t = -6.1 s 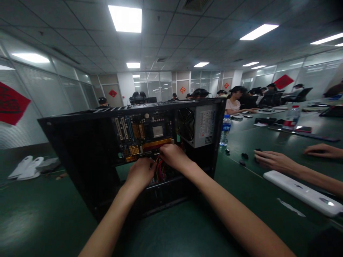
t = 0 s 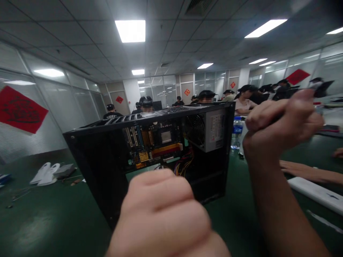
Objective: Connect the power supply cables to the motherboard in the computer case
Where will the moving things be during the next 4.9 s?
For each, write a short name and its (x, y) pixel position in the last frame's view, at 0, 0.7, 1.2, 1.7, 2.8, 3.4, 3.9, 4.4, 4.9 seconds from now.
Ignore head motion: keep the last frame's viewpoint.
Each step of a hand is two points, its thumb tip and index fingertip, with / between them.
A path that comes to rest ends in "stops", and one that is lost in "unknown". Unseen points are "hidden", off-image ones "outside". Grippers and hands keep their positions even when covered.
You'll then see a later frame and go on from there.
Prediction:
power cable bundle with black connector: (181, 166) (169, 167) (174, 160) (173, 157) (176, 160) (172, 157) (172, 157) (171, 158) (173, 154)
right hand: (295, 98)/(262, 129) (163, 158)/(160, 157) (171, 144)/(165, 138) (168, 148)/(160, 141) (168, 165)/(158, 146) (171, 163)/(159, 143) (172, 166)/(158, 146) (176, 167)/(156, 137) (177, 167)/(162, 129)

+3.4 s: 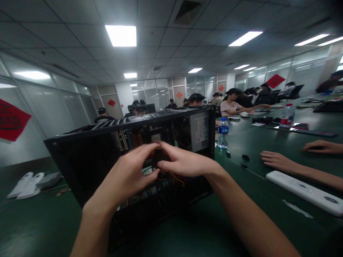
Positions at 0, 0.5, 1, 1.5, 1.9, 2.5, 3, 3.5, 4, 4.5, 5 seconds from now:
power cable bundle with black connector: (161, 159) (160, 160) (158, 160) (160, 156) (157, 157) (158, 157) (157, 161) (157, 165) (154, 166) (152, 167) (156, 166)
left hand: (155, 169)/(160, 146) (160, 171)/(163, 145) (162, 172)/(160, 144) (162, 171)/(163, 144) (155, 170)/(158, 145) (155, 171)/(156, 145) (153, 172)/(156, 147) (152, 177)/(157, 151) (149, 177)/(155, 156) stops
right hand: (159, 165)/(148, 147) (159, 169)/(147, 150) (162, 169)/(144, 140) (162, 168)/(149, 133) (157, 167)/(147, 136) (159, 165)/(145, 139) (160, 175)/(144, 141) (159, 180)/(141, 141) (156, 182)/(137, 143) (153, 181)/(136, 143) (152, 180)/(138, 143)

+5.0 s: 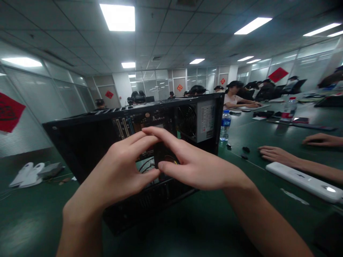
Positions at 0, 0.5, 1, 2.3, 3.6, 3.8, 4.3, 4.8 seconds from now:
power cable bundle with black connector: (162, 153) (160, 155) (159, 154) (155, 155) (159, 154) (158, 154) (157, 154) (153, 153)
left hand: (154, 165)/(163, 142) (154, 165)/(161, 142) (157, 168)/(163, 144) (155, 167)/(158, 151) (160, 170)/(160, 140) (160, 170)/(161, 141) (156, 167)/(157, 142) (154, 165)/(155, 142)
right hand: (159, 167)/(143, 129) (160, 166)/(139, 129) (159, 168)/(137, 131) (158, 169)/(141, 137) (162, 158)/(145, 135) (163, 159)/(145, 135) (160, 165)/(142, 133) (154, 164)/(137, 134)

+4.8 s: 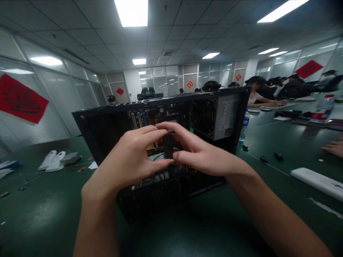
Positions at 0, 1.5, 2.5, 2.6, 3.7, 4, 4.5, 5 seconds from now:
power cable bundle with black connector: (170, 146) (172, 144) (175, 142) (181, 149) (181, 153) (180, 157) (175, 160) (174, 159)
left hand: (170, 158)/(172, 136) (173, 159)/(175, 133) (175, 158)/(178, 133) (179, 160)/(181, 133) (171, 146)/(171, 137) (164, 166)/(164, 163) (163, 167)/(166, 165) (164, 156)/(164, 158)
right hand: (172, 156)/(155, 125) (174, 154)/(157, 121) (176, 146)/(162, 120) (182, 133)/(170, 116) (176, 146)/(170, 143) (179, 150)/(177, 149) (176, 152)/(175, 151) (174, 151)/(173, 149)

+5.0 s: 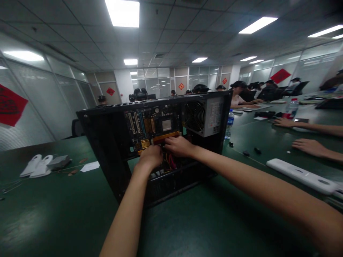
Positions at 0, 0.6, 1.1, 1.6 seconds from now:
right hand: (169, 150)/(168, 148) (173, 150)/(170, 148) (172, 148)/(168, 147) (176, 146)/(172, 147)

